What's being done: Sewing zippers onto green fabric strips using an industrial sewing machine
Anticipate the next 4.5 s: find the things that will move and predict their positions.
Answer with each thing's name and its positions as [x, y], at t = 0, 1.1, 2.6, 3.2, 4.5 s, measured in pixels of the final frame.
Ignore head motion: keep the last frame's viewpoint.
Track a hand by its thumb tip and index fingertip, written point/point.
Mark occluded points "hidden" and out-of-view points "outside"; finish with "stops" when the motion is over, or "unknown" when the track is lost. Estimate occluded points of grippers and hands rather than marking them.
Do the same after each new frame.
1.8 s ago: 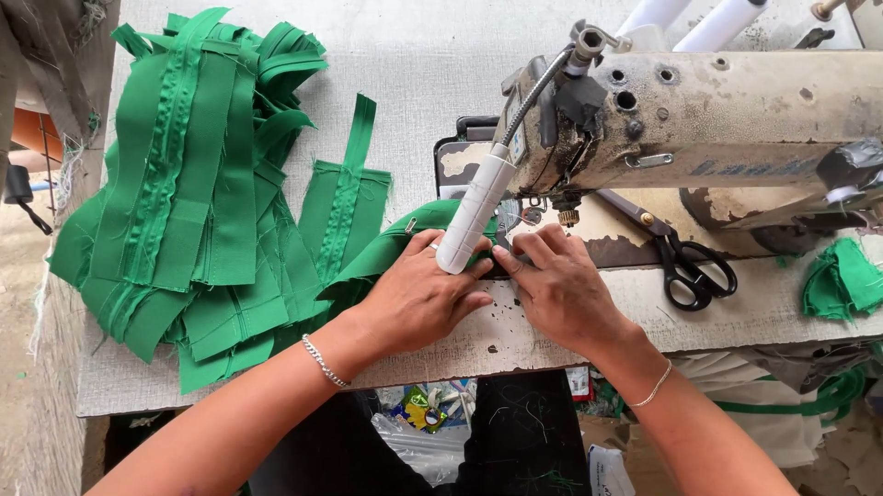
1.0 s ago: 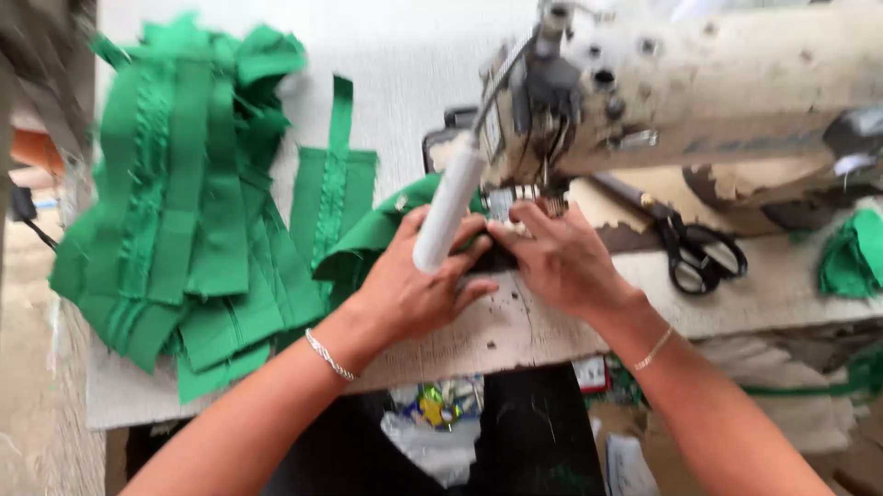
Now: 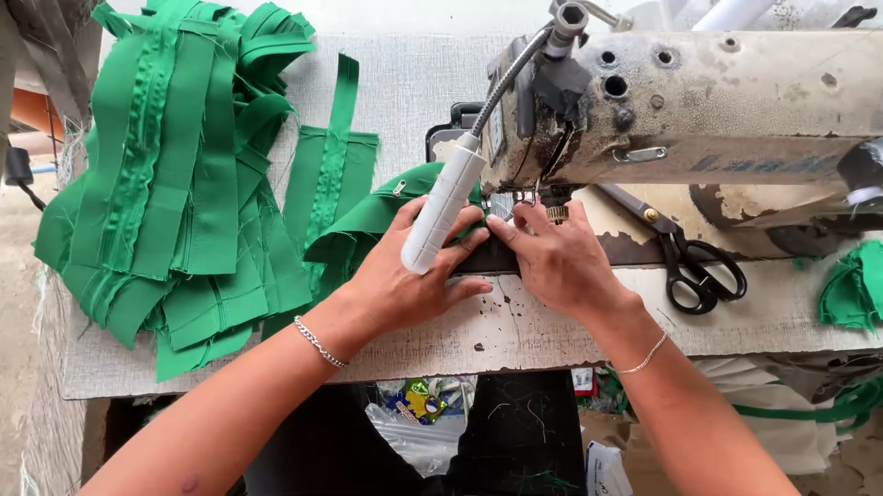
green fabric zipper panel with metal pull: [375, 220] [376, 217] [380, 210] [379, 214] [369, 203]
left hand: [485, 288]/[482, 230] [490, 275]/[486, 224] [492, 266]/[482, 212] [485, 264]/[488, 218] [473, 219]/[463, 221]
right hand: [515, 236]/[489, 219] [509, 235]/[488, 221] [772, 235]/[771, 255] [507, 235]/[498, 235] [486, 231]/[480, 229]

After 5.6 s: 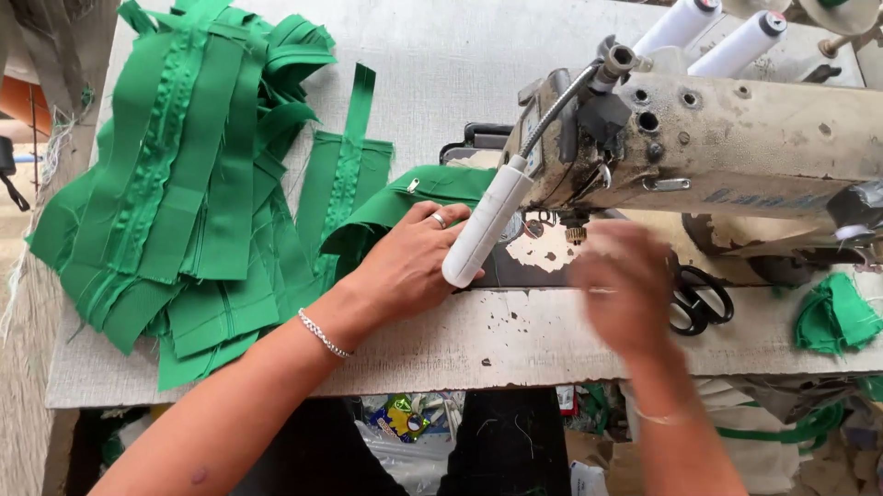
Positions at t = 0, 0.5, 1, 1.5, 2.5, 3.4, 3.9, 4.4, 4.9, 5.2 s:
green fabric zipper panel with metal pull: [393, 209] [398, 210] [393, 203] [456, 407] [433, 383] [427, 385] [425, 386] [434, 400] [427, 404] [441, 403]
black-handled tailor scissors: [687, 287] [687, 287] [687, 287] [668, 335] [481, 453] outside outside [512, 495] outside [490, 474]
left hand: [486, 270]/[473, 258] [491, 268]/[493, 241] [486, 259]/[483, 200] [477, 386]/[448, 326] [434, 396]/[429, 354] [414, 276]/[416, 289] [423, 311]/[428, 311] [422, 302]/[431, 311] [371, 295]/[392, 307] [378, 322]/[398, 327]

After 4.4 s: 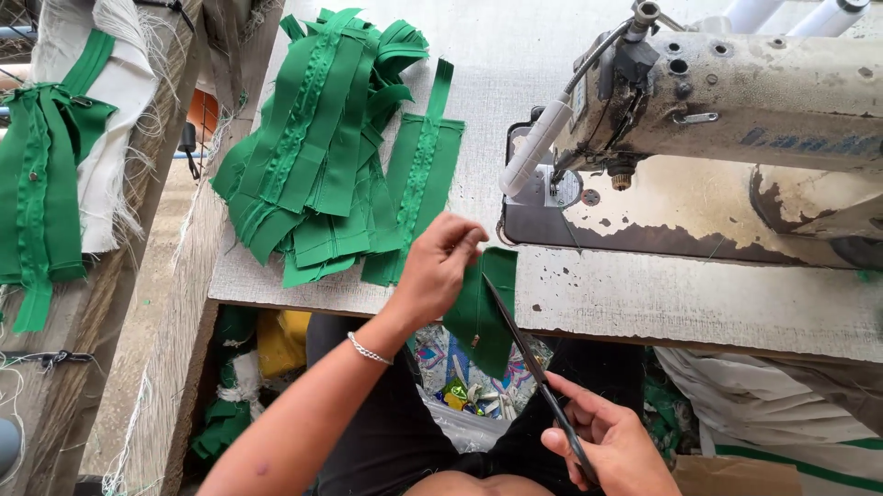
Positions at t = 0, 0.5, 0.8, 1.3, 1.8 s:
black-handled tailor scissors: [541, 379] [512, 357] [523, 345] [543, 335] [699, 281]
left hand: [478, 235]/[485, 245] [438, 227]/[454, 238] [441, 253]/[457, 258] [458, 250]/[473, 262] [510, 278]/[520, 254]
right hand: [545, 433]/[546, 376] [539, 381]/[515, 346] [544, 374]/[526, 340] [558, 364]/[548, 321] [677, 310]/[704, 279]

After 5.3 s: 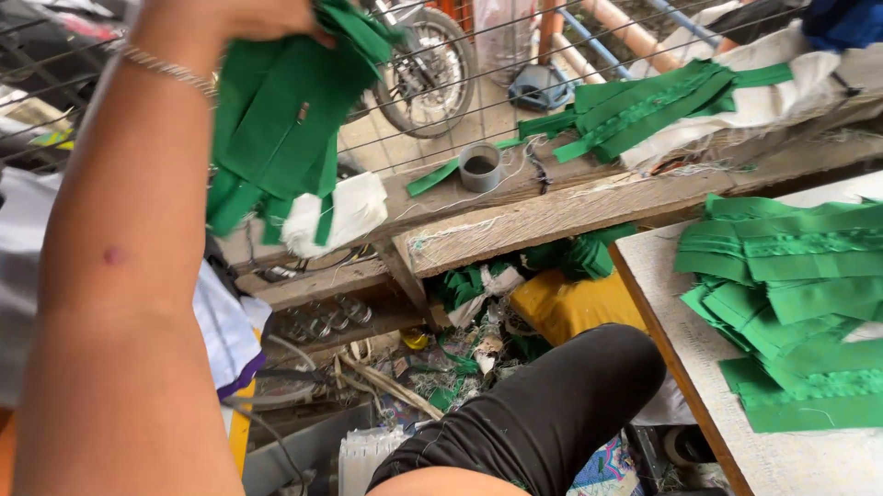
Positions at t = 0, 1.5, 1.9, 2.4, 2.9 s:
green fabric zipper panel with long tail: [814, 393] [814, 393] [814, 393] [835, 462] [653, 452]
stack of sewn green zipper panels: hidden [474, 113] [646, 146] stops

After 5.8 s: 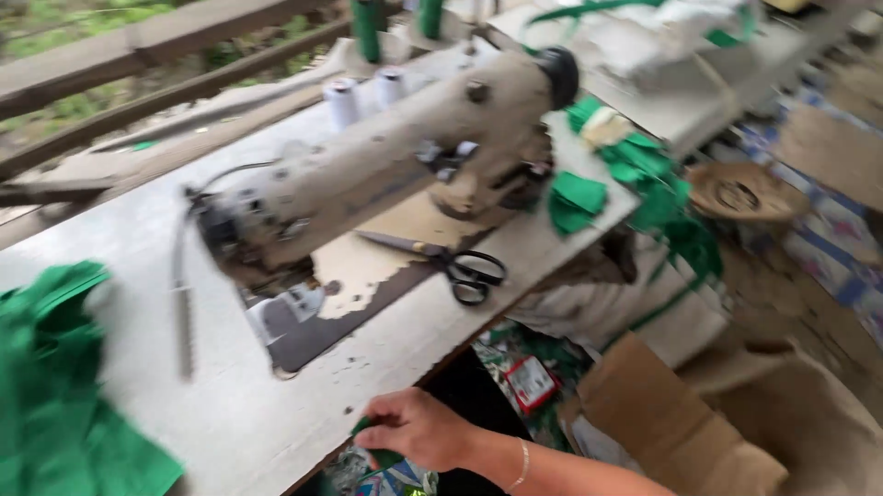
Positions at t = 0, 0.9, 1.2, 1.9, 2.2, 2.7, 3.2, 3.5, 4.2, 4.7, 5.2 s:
green fabric zipper panel with long tail: [375, 444] [388, 450] [344, 481] outside outside outside outside outside outside outside outside
right hand: [360, 440]/[362, 444] [369, 454]/[377, 465] [350, 487]/[339, 485] outside outside outside outside outside outside outside outside

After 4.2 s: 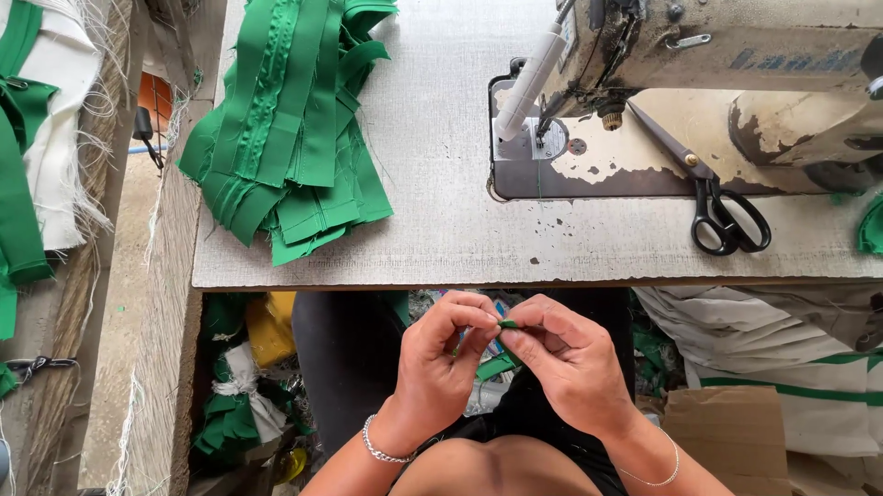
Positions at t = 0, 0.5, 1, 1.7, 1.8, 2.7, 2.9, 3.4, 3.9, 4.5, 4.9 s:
green fabric zipper panel with long tail: [505, 349] [501, 352] [502, 339] [518, 340] [519, 340] [509, 353] [501, 361] [524, 343] [533, 345] [502, 352] [504, 349]
left hand: [493, 326]/[492, 328] [478, 331]/[479, 334] [481, 328]/[474, 323] [490, 329]/[492, 330] [490, 331]/[493, 328] [497, 340]/[496, 346] [479, 324]/[480, 327] [489, 329]/[491, 332] [493, 332]/[499, 333] [496, 334]/[503, 327] [491, 327]/[492, 324]

